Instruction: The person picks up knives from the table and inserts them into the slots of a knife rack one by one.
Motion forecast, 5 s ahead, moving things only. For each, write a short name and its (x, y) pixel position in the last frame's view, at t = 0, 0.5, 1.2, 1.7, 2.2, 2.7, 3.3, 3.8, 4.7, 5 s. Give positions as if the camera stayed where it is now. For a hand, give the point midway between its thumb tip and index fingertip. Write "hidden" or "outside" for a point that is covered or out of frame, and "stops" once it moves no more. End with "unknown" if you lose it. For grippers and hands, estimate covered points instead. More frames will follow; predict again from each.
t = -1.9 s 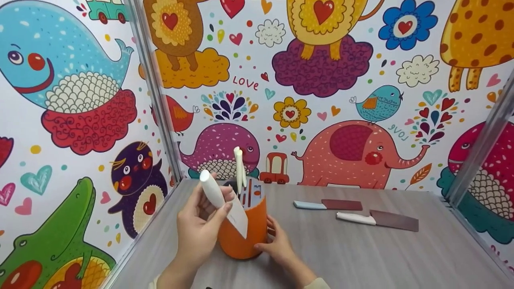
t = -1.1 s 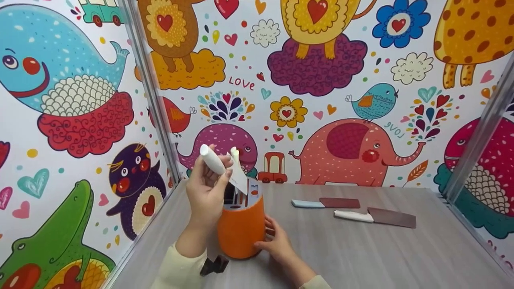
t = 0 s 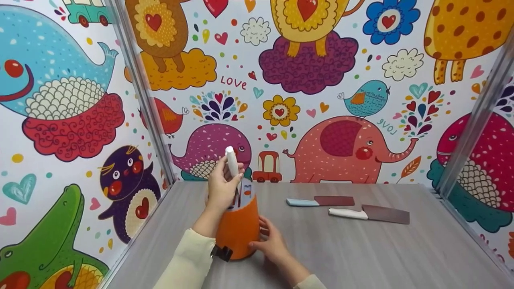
left hand: (238, 167) (245, 175) (240, 173) (240, 171) (238, 172) (230, 185) (211, 207) (222, 212) stops
right hand: (252, 231) (252, 233) (252, 232) (252, 232) (252, 233) (252, 233) (252, 233) (253, 233) (335, 202) (345, 203)

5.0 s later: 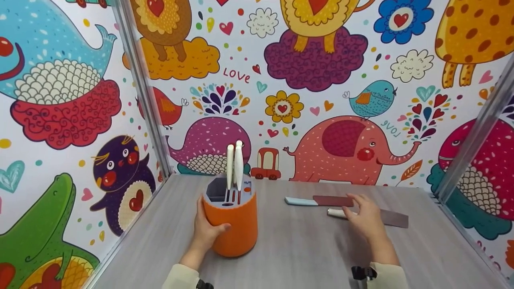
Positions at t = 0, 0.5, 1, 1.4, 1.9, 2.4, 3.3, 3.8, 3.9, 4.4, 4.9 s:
white-handled steel cleaver: (380, 217) (365, 214) (367, 221) (368, 224) (352, 224) (337, 208) (316, 222) (289, 242) (286, 247) (271, 249) (261, 250)
left hand: (219, 207) (219, 207) (218, 207) (219, 208) (219, 208) (219, 207) (207, 196) (239, 210) (254, 218) (279, 232) (275, 228)
right hand: (345, 205) (338, 219) (344, 225) (344, 229) (329, 220) (335, 193) (321, 198) (289, 215) (286, 220) (272, 230) (266, 228)

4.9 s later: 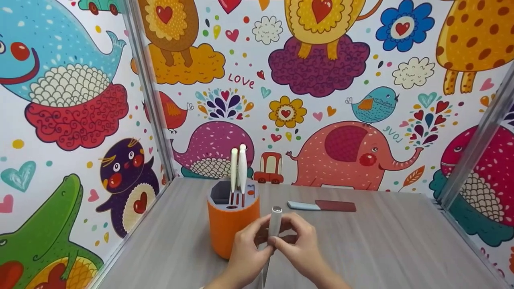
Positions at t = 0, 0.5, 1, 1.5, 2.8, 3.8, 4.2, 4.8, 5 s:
white-handled steel cleaver: (271, 244) (255, 236) (250, 228) (242, 219) (230, 166) (238, 173) (240, 175) stops
left hand: (279, 231) (259, 220) (251, 212) (241, 205) (227, 151) (240, 174) (241, 181) (228, 187) (220, 197)
right hand: (270, 230) (285, 209) (265, 218) (252, 225) stops

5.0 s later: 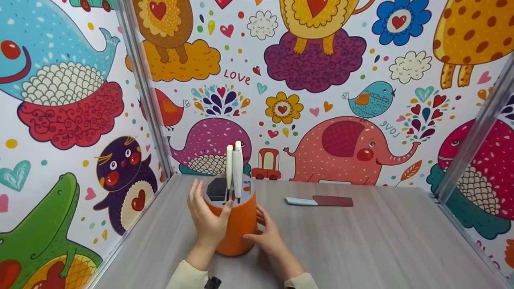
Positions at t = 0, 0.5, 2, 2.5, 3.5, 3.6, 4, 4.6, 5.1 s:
blue-handled knife: (316, 201) (316, 201) (315, 200) (315, 211) (323, 194) (322, 195) (313, 197) (290, 204) (271, 212)
left hand: (217, 194) (216, 204) (220, 205) (220, 206) (221, 206) (221, 206) (220, 206) (215, 200) (223, 204)
right hand: (248, 220) (248, 222) (300, 211) (306, 219) (321, 191) (321, 190) (311, 191) (288, 196) (268, 203)

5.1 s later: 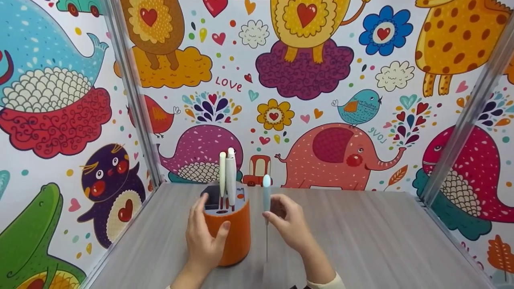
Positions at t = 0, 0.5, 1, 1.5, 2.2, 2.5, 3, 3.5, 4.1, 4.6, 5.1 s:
blue-handled knife: (267, 218) (237, 230) (229, 231) (229, 232) (234, 239) (234, 239) (230, 235) (213, 227) (195, 189) (204, 165) (202, 164)
left hand: (217, 212) (229, 216) (233, 220) (235, 222) (240, 222) (238, 222) (235, 220) (212, 210) (183, 165) (197, 149) (199, 151)
right hand: (262, 210) (231, 231) (224, 235) (225, 235) (251, 215) (255, 213) (247, 216) (243, 222) stops

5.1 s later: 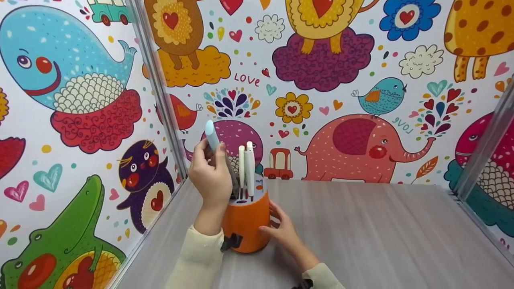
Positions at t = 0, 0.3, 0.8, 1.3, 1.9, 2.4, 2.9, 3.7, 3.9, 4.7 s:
blue-handled knife: (221, 157) (222, 156) (223, 153) (227, 151) (231, 153) (235, 158) (237, 164) (238, 168) stops
left hand: (217, 145) (218, 145) (223, 145) (228, 145) (233, 154) (237, 161) (239, 168) (240, 173) stops

